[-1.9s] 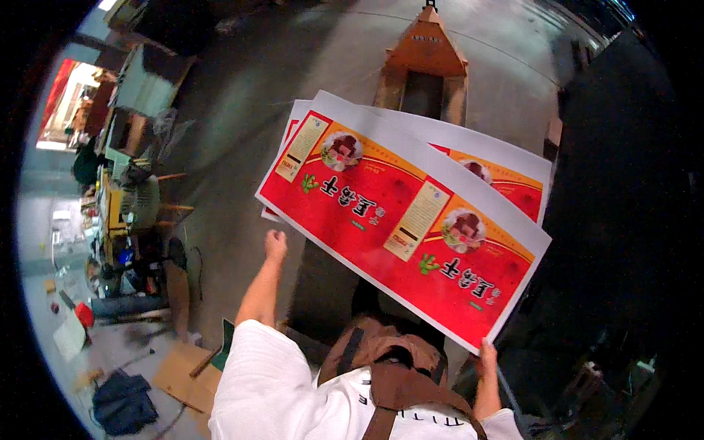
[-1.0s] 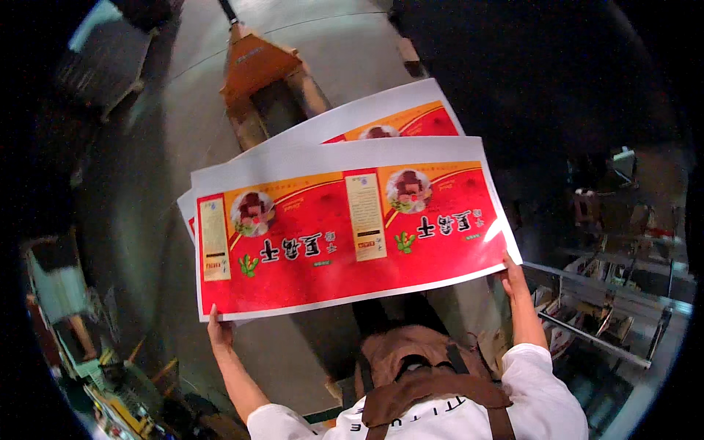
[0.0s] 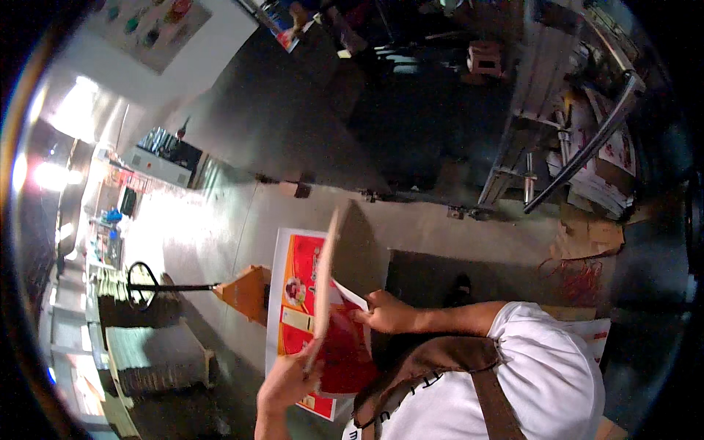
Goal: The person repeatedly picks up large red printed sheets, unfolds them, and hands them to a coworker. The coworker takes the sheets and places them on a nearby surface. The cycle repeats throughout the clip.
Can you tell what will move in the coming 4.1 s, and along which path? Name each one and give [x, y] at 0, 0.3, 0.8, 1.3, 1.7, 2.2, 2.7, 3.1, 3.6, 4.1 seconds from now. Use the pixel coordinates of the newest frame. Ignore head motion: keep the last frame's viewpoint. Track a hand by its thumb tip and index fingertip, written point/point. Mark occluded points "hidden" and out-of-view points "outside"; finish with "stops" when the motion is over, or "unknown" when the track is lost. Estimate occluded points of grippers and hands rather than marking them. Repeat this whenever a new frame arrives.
bundle of red printed sheets: [336, 324] [462, 235] [429, 88] [375, 26] outside outside outside outside outside outside
left hand: [318, 365]/[317, 342] [394, 317]/[393, 288] [403, 227]/[405, 209] [393, 117]/[395, 109] [377, 78]/[377, 74] [354, 50]/[353, 55] [348, 38]/[349, 42] [326, 31]/[320, 33] outside outside
right hand: [355, 312]/[351, 306] [416, 259]/[419, 258] [436, 180]/[436, 178] [435, 112]/[440, 111] [409, 65]/[415, 70] [398, 50]/[405, 55] [404, 35]/[409, 40] [404, 36]/[416, 39] [411, 85]/[414, 92] [455, 100]/[457, 106]

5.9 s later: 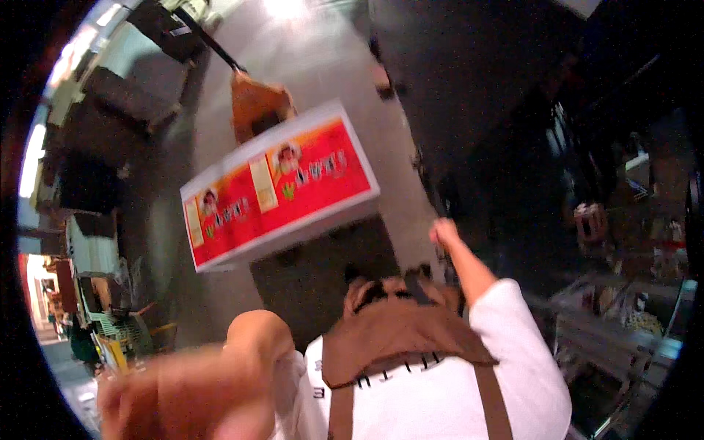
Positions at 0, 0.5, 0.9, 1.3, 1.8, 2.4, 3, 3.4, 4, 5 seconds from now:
bundle of red printed sheets: [273, 187] [273, 187] [273, 187] [271, 180] [279, 205] [273, 207] [270, 203] [274, 202] [253, 212] [261, 228]
left hand: outside [313, 275]/[317, 278] [327, 261]/[332, 264] [328, 225]/[340, 231] [301, 241]/[311, 235] [209, 267]/[201, 270] [193, 248]/[197, 255] [206, 229]/[206, 232] [130, 236]/[137, 229] [209, 260]/[208, 242]
right hand: [436, 221]/[432, 232] [382, 192]/[389, 187] [380, 192]/[385, 191] [364, 175]/[365, 182] [386, 218]/[384, 222] [397, 216]/[397, 222] [361, 214]/[369, 221] [300, 192]/[307, 201] [374, 156]/[359, 155] [264, 262]/[275, 275]

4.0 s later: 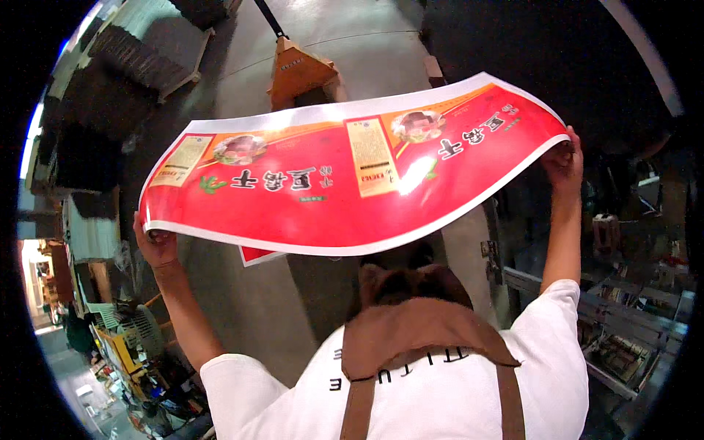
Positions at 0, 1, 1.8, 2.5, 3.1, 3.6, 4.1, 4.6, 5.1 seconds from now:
bundle of red printed sheets: [357, 176] [410, 218] [595, 250] [638, 194] [650, 178] [659, 176] [667, 174] [675, 163] [678, 134]
left hand: [135, 212]/[148, 200] [364, 256]/[351, 220] [581, 280]/[569, 266] [619, 200]/[608, 191] [614, 189]/[603, 181] [627, 191]/[616, 185] [630, 184]/[621, 175] [628, 144]/[624, 139] [566, 210]/[563, 210]
right hand: [573, 133]/[559, 127] [464, 252]/[455, 269] [561, 251]/[556, 246] [587, 222]/[580, 228] [606, 210]/[601, 222] [603, 213]/[596, 218] [603, 208]/[598, 216] [614, 185]/[607, 194] [578, 227]/[571, 233]

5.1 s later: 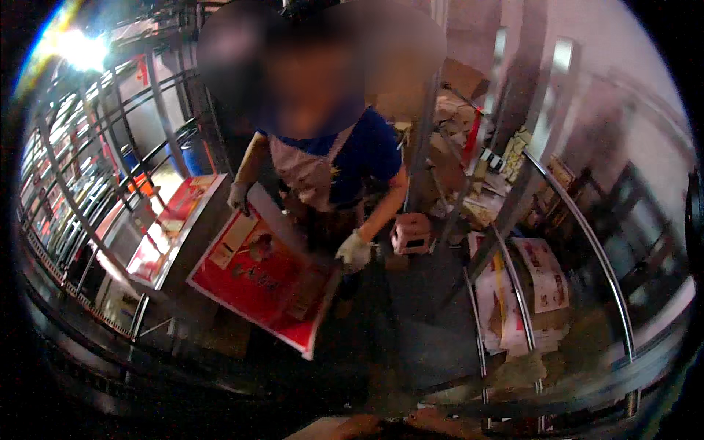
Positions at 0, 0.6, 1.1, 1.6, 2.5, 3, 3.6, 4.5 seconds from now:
left hand: [378, 426]/[379, 421] [374, 428]/[372, 420] outside outside outside outside outside unknown
right hand: [404, 413]/[408, 415] [384, 432]/[390, 429] outside outside outside outside outside outside

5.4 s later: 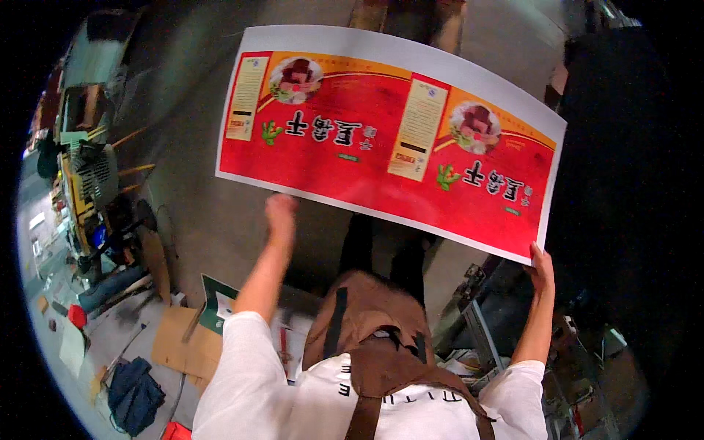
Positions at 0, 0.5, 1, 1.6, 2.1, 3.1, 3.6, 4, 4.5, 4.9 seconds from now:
bundle of red printed sheets: [401, 132] [400, 137] [384, 133] [389, 137] [395, 134] [434, 109] [416, 142] [495, 162] [470, 234] [504, 252]
left hand: [291, 197]/[293, 201] [272, 201]/[292, 184] [207, 168]/[213, 169] [253, 157]/[249, 162] [192, 133]/[207, 134] [136, 117]/[148, 111] outside [587, 101]/[563, 83] [524, 272]/[516, 264] [553, 283]/[546, 272]
right hand: [535, 243]/[529, 244] [567, 251]/[558, 246] [531, 248]/[529, 245] [515, 217]/[510, 223] [555, 247]/[543, 244] [563, 300]/[556, 302] [545, 309]/[536, 312] [543, 314]/[533, 310] [515, 286]/[505, 290] [532, 283]/[523, 290]

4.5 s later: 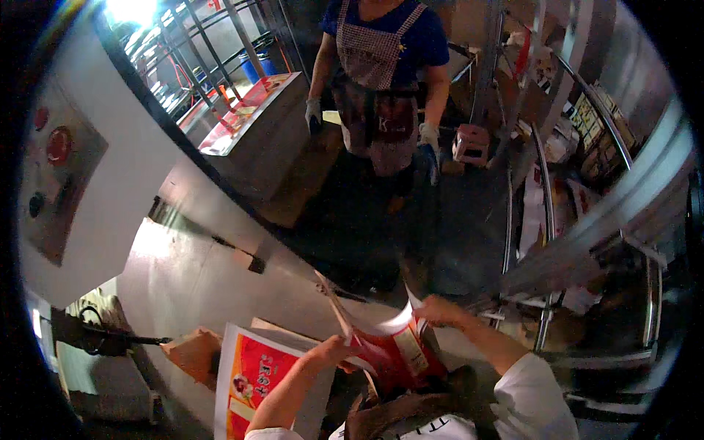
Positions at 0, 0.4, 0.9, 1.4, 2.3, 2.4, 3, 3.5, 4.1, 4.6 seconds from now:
bundle of red printed sheets: [391, 346] [401, 290] [382, 188] [389, 168] hidden hidden hidden hidden hidden hidden
bundle of red printed sheets: [259, 390] [259, 390] [259, 390] [259, 390] [259, 390] [259, 390] [259, 390] [261, 400] [260, 397] [268, 407]
left hand: [362, 348]/[362, 350] [394, 276]/[389, 285] [375, 163]/[371, 170] [356, 143]/[354, 151] [343, 366]/[346, 366] [339, 365]/[344, 365] [317, 387]/[322, 383] [318, 387]/[323, 384] [289, 401]/[294, 391] outside
right hand: [415, 315]/[426, 319] [420, 278]/[434, 283] [413, 192]/[417, 192] [430, 178]/[438, 181] [407, 321]/[411, 323] [399, 337]/[402, 340] [322, 346]/[325, 343] [317, 345]/[321, 342] [286, 356]/[292, 360] [328, 343]/[329, 344]

